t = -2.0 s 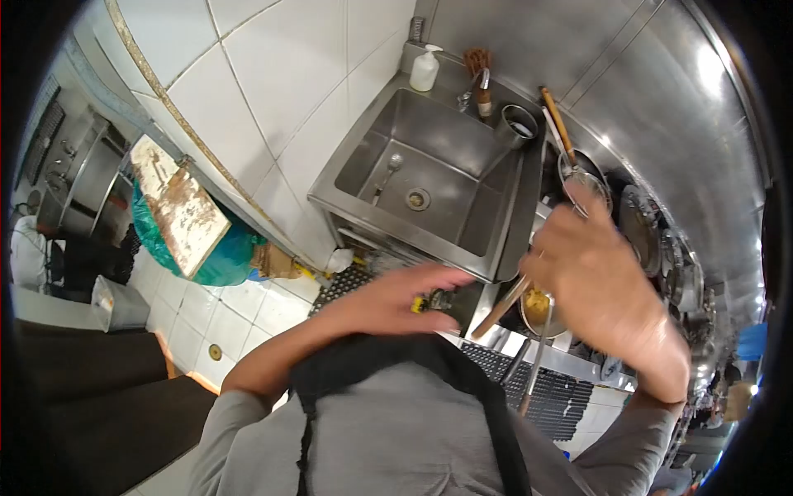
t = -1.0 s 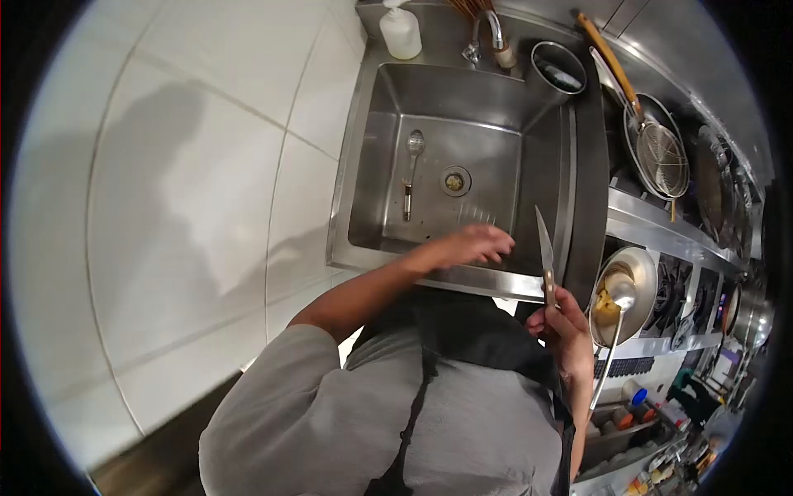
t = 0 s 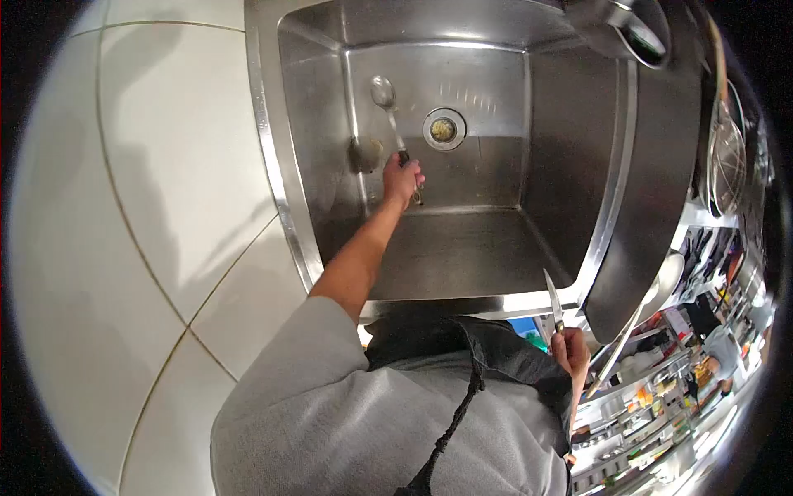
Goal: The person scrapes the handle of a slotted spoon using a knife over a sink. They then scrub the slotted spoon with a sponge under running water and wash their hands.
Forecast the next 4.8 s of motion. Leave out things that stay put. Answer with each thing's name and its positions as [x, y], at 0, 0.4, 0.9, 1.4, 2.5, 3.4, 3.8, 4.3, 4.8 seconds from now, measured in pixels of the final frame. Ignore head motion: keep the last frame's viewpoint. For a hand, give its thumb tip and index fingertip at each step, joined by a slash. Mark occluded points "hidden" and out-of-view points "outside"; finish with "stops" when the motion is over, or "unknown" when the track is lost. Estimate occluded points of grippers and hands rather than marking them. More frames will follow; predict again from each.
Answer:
small knife with wooden handle: [556, 312] [538, 330] [532, 423] [575, 446] [547, 461] [548, 450] [547, 447] [544, 449] [581, 459]
metal slotted spoon: [398, 136] [513, 211] [565, 419] [575, 454] [581, 470] [572, 471] [571, 478] [572, 470] [573, 480]
left hand: [415, 160]/[413, 161] [478, 237]/[471, 242] [508, 417]/[490, 405] [522, 449]/[509, 433] [528, 459]/[526, 452] [528, 462]/[517, 448] [531, 468]/[518, 452] [530, 459]/[510, 453] [532, 469]/[515, 455]
right hand: [556, 336]/[555, 342] [544, 356]/[549, 333] [537, 431]/[543, 424] [563, 451]/[578, 449] [540, 460]/[555, 470] [547, 457]/[559, 451] [543, 462]/[550, 443] [539, 457]/[549, 449] [561, 466]/[579, 462]

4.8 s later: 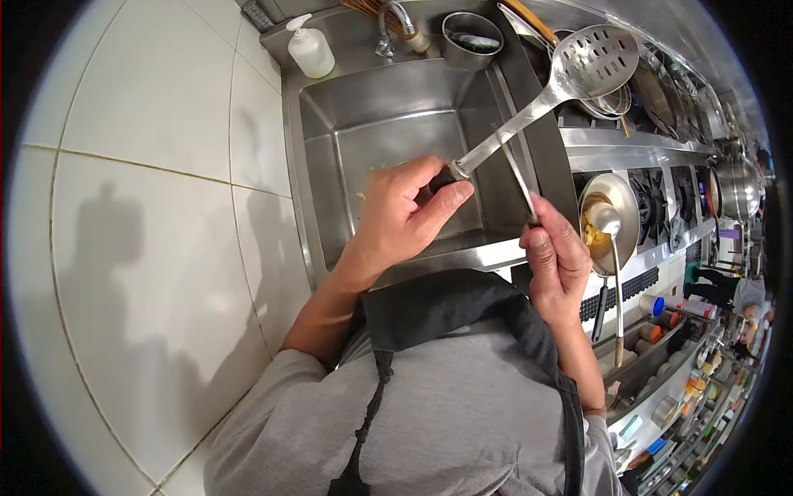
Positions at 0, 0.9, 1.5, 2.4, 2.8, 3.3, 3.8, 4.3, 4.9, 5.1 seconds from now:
small knife with wooden handle: [523, 188] [496, 203] [519, 203] [548, 202] [532, 208] [512, 208] [539, 224] [542, 222] [532, 223] [531, 227]
metal slotted spoon: [487, 149] [486, 140] [490, 140] [520, 150] [520, 167] [517, 170] [511, 170] [512, 184] [506, 180] [504, 173]
left hand: [467, 190]/[446, 189] [464, 181]/[452, 180] [461, 183]/[445, 177] [495, 188]/[505, 180] [487, 192]/[506, 213] [483, 192]/[493, 216] [472, 190]/[495, 195] [479, 202]/[504, 195] [473, 200]/[497, 194] [474, 194]/[497, 185]
right hand: [529, 231]/[529, 198] [514, 227]/[504, 206] [511, 235]/[506, 211] [553, 236]/[553, 211] [544, 233]/[537, 211] [527, 238]/[528, 209] [561, 253]/[559, 225] [582, 246]/[574, 226] [562, 235]/[558, 218] [561, 233]/[543, 233]

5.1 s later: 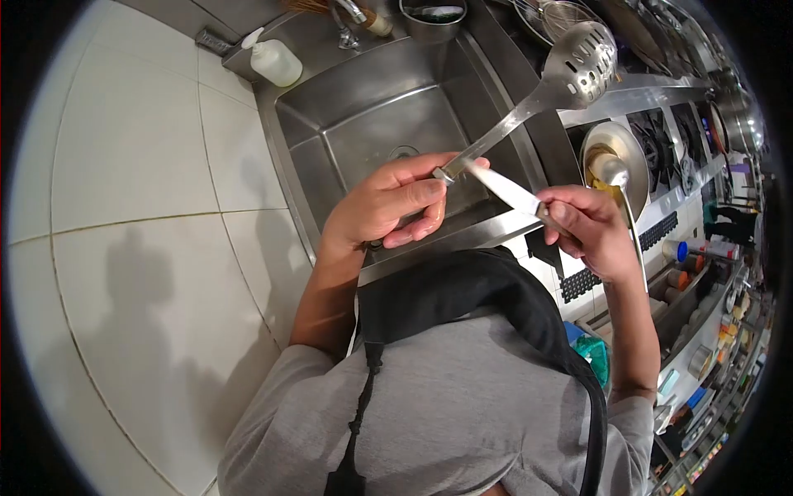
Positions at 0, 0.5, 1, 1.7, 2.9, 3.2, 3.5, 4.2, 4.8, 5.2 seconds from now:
small knife with wooden handle: [522, 200] [527, 205] [524, 191] [522, 199] [529, 199] [524, 202] [528, 200] [525, 189] [491, 139] [534, 118]
metal slotted spoon: [477, 148] [478, 144] [472, 131] [471, 131] [480, 143] [486, 155] [487, 156] [473, 136] [387, 130] [447, 158]
left hand: [445, 178]/[474, 162] [448, 178]/[476, 154] [455, 172]/[479, 140] [458, 180]/[477, 133] [464, 189]/[487, 146] [469, 196]/[493, 156] [467, 194]/[493, 155] [462, 177]/[482, 149] [396, 123]/[421, 124] [438, 186]/[441, 167]
right hand: [554, 201]/[536, 204] [564, 226]/[558, 204] [555, 216]/[548, 192] [560, 227]/[551, 203] [560, 224]/[552, 200] [559, 227]/[550, 205] [560, 219]/[550, 197] [561, 212]/[555, 188] [487, 183]/[480, 182] [523, 168]/[521, 168]

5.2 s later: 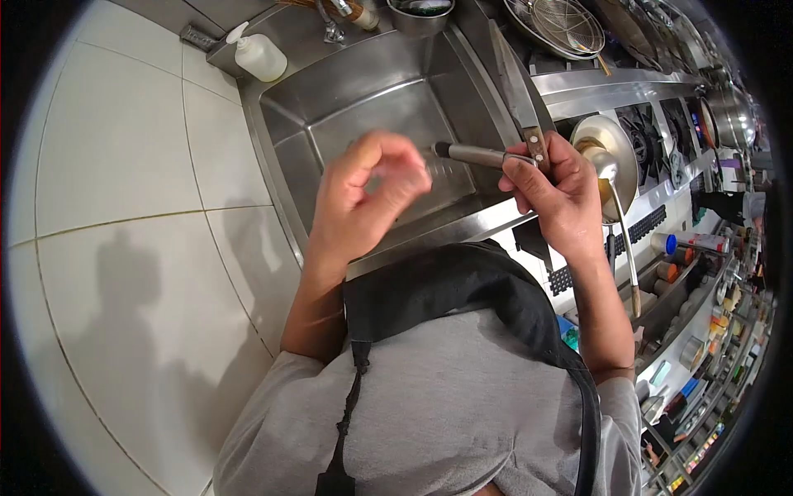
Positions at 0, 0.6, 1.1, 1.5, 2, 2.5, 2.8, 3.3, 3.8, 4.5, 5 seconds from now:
small knife with wooden handle: [523, 109] [505, 171] [512, 172] [512, 173] [492, 150] [502, 157] [487, 158] [497, 130] [481, 161] [491, 157] [497, 154]
metal slotted spoon: [434, 150] [403, 160] [409, 162] [405, 165] [408, 154] [405, 155] [406, 156] [406, 163] [406, 160] [397, 172] [401, 173]
left hand: [424, 178]/[427, 159] [430, 133]/[440, 133] [438, 139]/[446, 134] [435, 143]/[434, 131] [436, 131]/[434, 115] [420, 126]/[434, 121] [425, 129]/[431, 119] [423, 133]/[437, 134] [426, 134]/[431, 125] [415, 133]/[440, 136] [422, 142]/[444, 144]
right hand: [512, 160]/[510, 160] [538, 216]/[533, 179] [545, 221]/[539, 185] [547, 219]/[538, 183] [517, 197]/[506, 169] [535, 198]/[526, 163] [510, 207]/[505, 169] [533, 178]/[519, 141] [516, 197]/[498, 178] [525, 191]/[510, 160] [530, 187]/[515, 156]

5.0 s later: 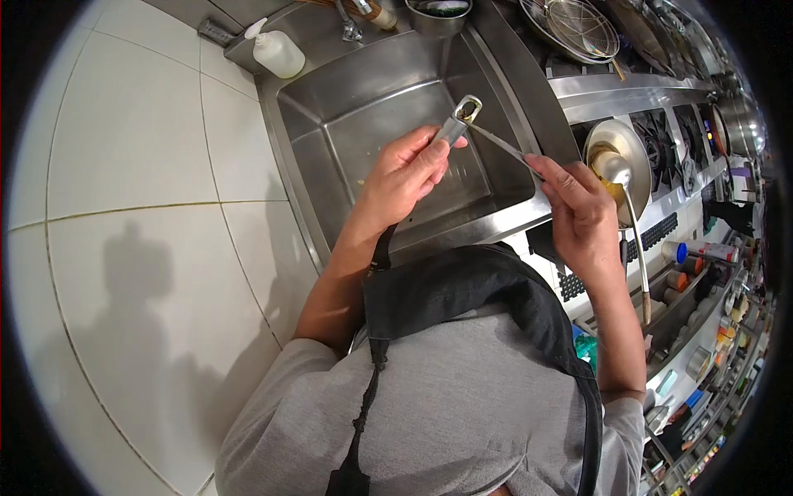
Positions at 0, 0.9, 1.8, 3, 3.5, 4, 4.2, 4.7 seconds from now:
small knife with wooden handle: [517, 154] [505, 150] [511, 152] [517, 167] [523, 169] [524, 171] [514, 174] [510, 169]
left hand: [443, 139]/[464, 143] [446, 140]/[458, 138] [442, 139]/[453, 127] [435, 142]/[456, 136] [435, 143]/[456, 139] [442, 149]/[460, 146] [449, 154]/[462, 146] [436, 148]/[452, 145]
right hand: [548, 187]/[535, 156] [528, 183]/[522, 158] [535, 187]/[530, 160] [547, 195]/[538, 168] [553, 200]/[546, 170] [563, 193]/[550, 173] [553, 199]/[534, 181] [545, 183]/[529, 173]

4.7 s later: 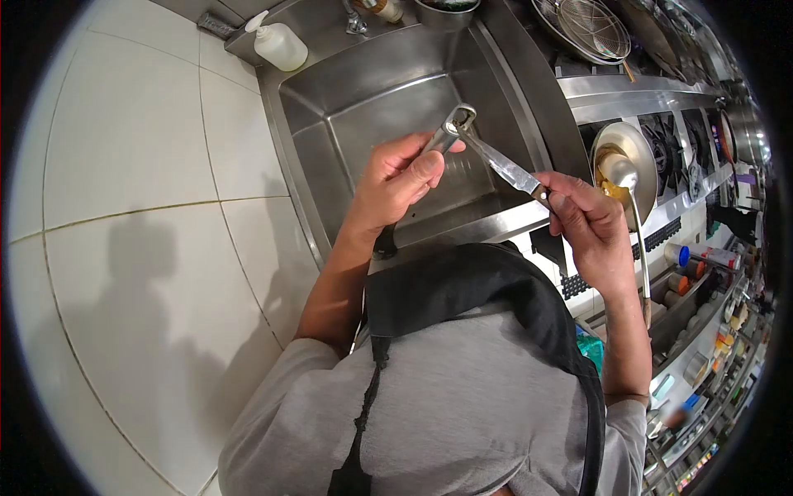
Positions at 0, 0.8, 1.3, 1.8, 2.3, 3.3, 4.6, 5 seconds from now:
small knife with wooden handle: [517, 176] [545, 153] [522, 171] [481, 161] [493, 142] [548, 165] [512, 149] [512, 141]
metal slotted spoon: [414, 174] [419, 183] [404, 191] [408, 192] [404, 183] [367, 186] [412, 179] [413, 172]
left hand: [440, 153]/[457, 148] [441, 156]/[464, 159] [401, 142]/[419, 189] [382, 125]/[429, 176] [413, 136]/[438, 172] [453, 164]/[428, 160] [460, 156]/[442, 158] [458, 148]/[441, 160]
right hand: [553, 193]/[536, 181] [557, 179]/[551, 147] [549, 200]/[539, 172] [519, 200]/[506, 169] [540, 190]/[522, 156] [579, 205]/[567, 182] [553, 200]/[530, 159] [554, 191]/[532, 151]

